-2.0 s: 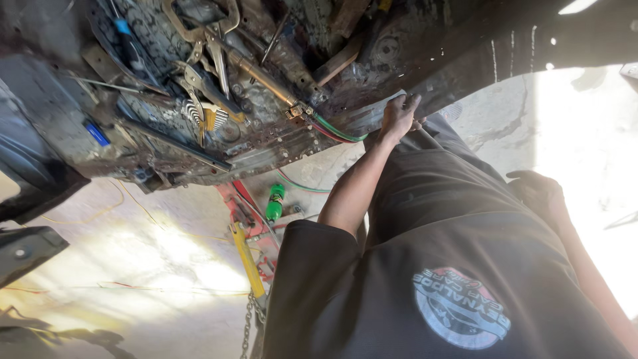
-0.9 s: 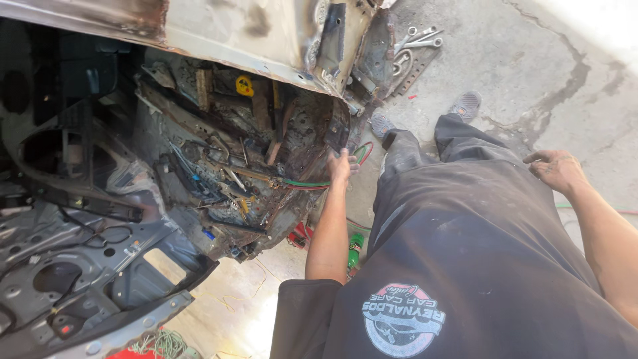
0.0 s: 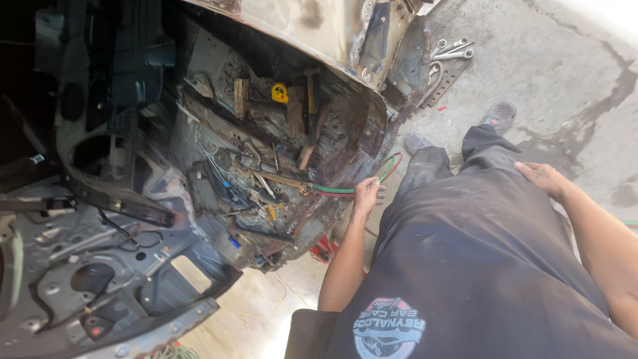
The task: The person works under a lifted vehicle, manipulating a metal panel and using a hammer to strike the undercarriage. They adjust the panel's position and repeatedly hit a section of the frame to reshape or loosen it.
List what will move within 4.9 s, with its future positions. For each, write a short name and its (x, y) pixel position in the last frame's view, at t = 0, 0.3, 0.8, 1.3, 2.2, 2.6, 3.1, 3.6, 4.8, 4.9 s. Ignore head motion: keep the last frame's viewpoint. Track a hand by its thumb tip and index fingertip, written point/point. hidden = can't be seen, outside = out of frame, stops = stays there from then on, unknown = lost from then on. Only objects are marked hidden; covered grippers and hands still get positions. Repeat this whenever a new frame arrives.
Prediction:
rusty curved sheet-metal panel: (225, 125) (225, 125) (225, 125) hidden hidden hidden (260, 178) (262, 148) (208, 191) (209, 194)
left hand: (379, 180)/(380, 176) (358, 187)/(359, 184) (371, 205)/(373, 201) (408, 194)/(406, 192) (389, 282)/(391, 278) (422, 296)/(426, 291) (386, 297)/(389, 290) (386, 306)/(391, 299) (377, 298)/(381, 291) (372, 298)/(376, 292)
right hand: (511, 163)/(515, 165) (493, 160)/(500, 156) (500, 138)/(502, 133) (538, 108)/(539, 101) (391, 182)/(391, 180) (277, 184)/(279, 180) (272, 189)/(258, 182) (273, 156)/(269, 151) (189, 209)/(191, 200) (187, 212)/(190, 203)

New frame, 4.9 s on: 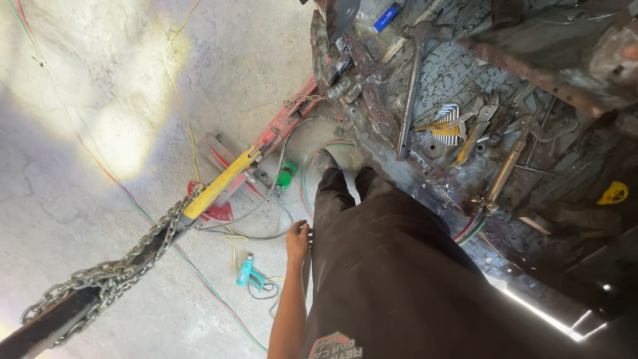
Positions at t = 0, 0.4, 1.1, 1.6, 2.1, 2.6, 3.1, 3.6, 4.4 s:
rusty curved sheet-metal panel: (553, 55) (529, 102) (366, 139) (369, 137) (369, 139) (351, 128) (323, 126) (349, 106) (335, 111)
thin bent metal wire: (580, 17) (580, 17) (580, 17) (379, 89) hidden hidden hidden hidden hidden
left hand: (307, 222)/(307, 218) (355, 183)/(354, 181) (347, 145)/(345, 133) (365, 158)/(354, 138) (350, 150)/(339, 130) (323, 142)/(321, 132) (312, 145)/(309, 137) (327, 125)/(327, 116) (307, 133)/(310, 95)
right hand: (589, 50)/(595, 57) (541, 133)/(547, 143) (407, 188)/(410, 191) (387, 121)/(392, 112) (491, 85)/(495, 78) (415, 115)/(425, 88) (382, 170)/(373, 144) (375, 153)/(385, 126) (374, 132)/(381, 147)

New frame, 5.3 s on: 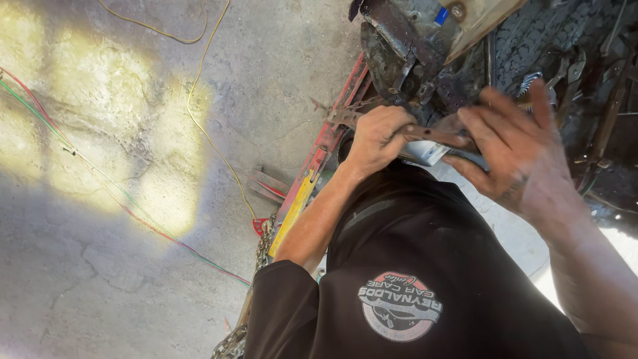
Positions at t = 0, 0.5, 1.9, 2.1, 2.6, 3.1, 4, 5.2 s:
rusty curved sheet-metal panel: (434, 135) (412, 114) (387, 130) (400, 134) (408, 74) (415, 57) (418, 126) (371, 145)
left hand: (410, 131)/(409, 125) (387, 112)/(372, 88) (358, 161)/(361, 154) (377, 156)/(391, 147) (441, 136)/(449, 128) (444, 113)/(454, 99) (411, 141)/(413, 110) (359, 173)/(338, 162)
right hand: (454, 158)/(470, 115) (464, 122)/(464, 122) (419, 153)/(425, 111) (429, 153)/(429, 117) (459, 151)/(463, 147) (462, 126)/(467, 126) (446, 136)/(447, 119) (409, 179)/(404, 160)

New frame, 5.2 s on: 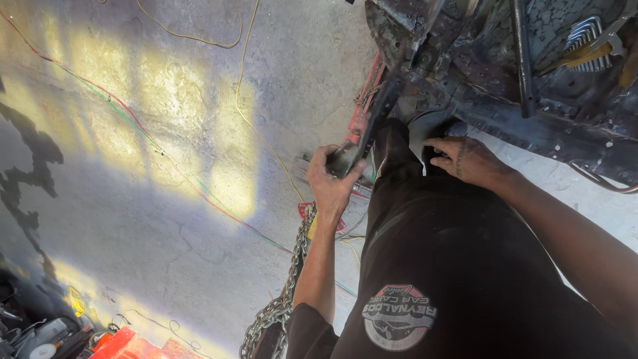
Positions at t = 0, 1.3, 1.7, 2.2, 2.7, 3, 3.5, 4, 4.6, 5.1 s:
rusty curved sheet-metal panel: (371, 130) (421, 52) (425, 51) (436, 22) (437, 19) (439, 6) outside outside (405, 11) (413, 12)
left hand: (360, 161)/(338, 151) (393, 28)/(406, 25) (410, 30)/(418, 24) outside outside outside outside outside outside outside
right hand: (433, 160)/(428, 139) (437, 99)/(457, 58) (440, 107)/(456, 85) (457, 80)/(468, 76) (459, 79)/(470, 75) (464, 79)/(473, 72) (469, 53)/(478, 52) (464, 59)/(480, 48) (431, 71)/(458, 20) (429, 66)/(460, 14)

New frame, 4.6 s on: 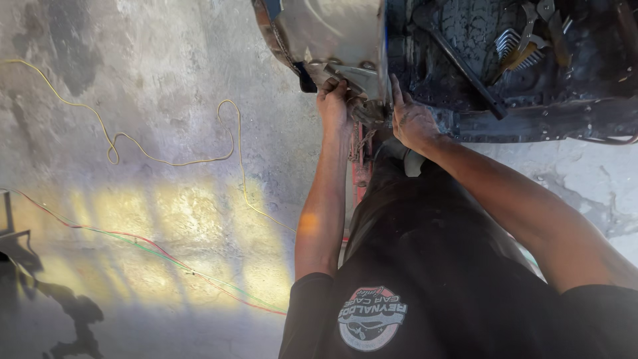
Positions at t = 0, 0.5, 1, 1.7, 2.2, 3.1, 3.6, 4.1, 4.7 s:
rusty curved sheet-metal panel: (354, 85) (361, 82) (368, 71) (374, 57) (371, 58) (341, 77) (339, 76) (347, 64) (396, 36)
left hand: (344, 78)/(345, 79) (346, 74)/(347, 73) (353, 66)/(357, 66) (361, 57)/(364, 56) (356, 113)/(357, 108) (419, 221)/(408, 216) (436, 243)/(436, 241) (443, 224)/(440, 220) (407, 198)/(412, 198)
right hand: (396, 117)/(397, 75) (392, 114)/(398, 70) (403, 107)/(407, 67) (417, 88)/(423, 87) (403, 92)/(411, 90) (365, 96)/(372, 59) (361, 96)/(367, 56) (378, 85)/(383, 60) (434, 73)/(435, 67)

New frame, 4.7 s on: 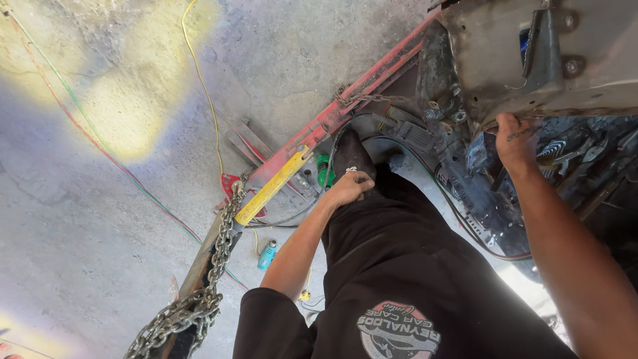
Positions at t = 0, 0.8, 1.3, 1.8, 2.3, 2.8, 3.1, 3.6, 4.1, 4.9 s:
rusty curved sheet-metal panel: (513, 65) (473, 59) (474, 42) (491, 44) (515, 68) (519, 77) (500, 64) (487, 46) (483, 47) (486, 43)
left hand: (373, 183)/(371, 185) (337, 170)/(335, 170) (327, 170)/(324, 169) (325, 180)/(324, 179) (338, 180)/(337, 181) (337, 180)/(337, 181) (330, 175)/(330, 176) (331, 171)/(329, 170) (333, 180)/(331, 177) (436, 132)/(434, 116)
right hand: (495, 123)/(499, 120) (465, 108)/(475, 102) (463, 102)/(497, 77) (483, 104)/(489, 97) (506, 123)/(507, 120) (511, 133)/(511, 134) (492, 122)/(492, 126) (474, 103)/(501, 82) (469, 100)/(503, 81) (460, 112)/(508, 88)

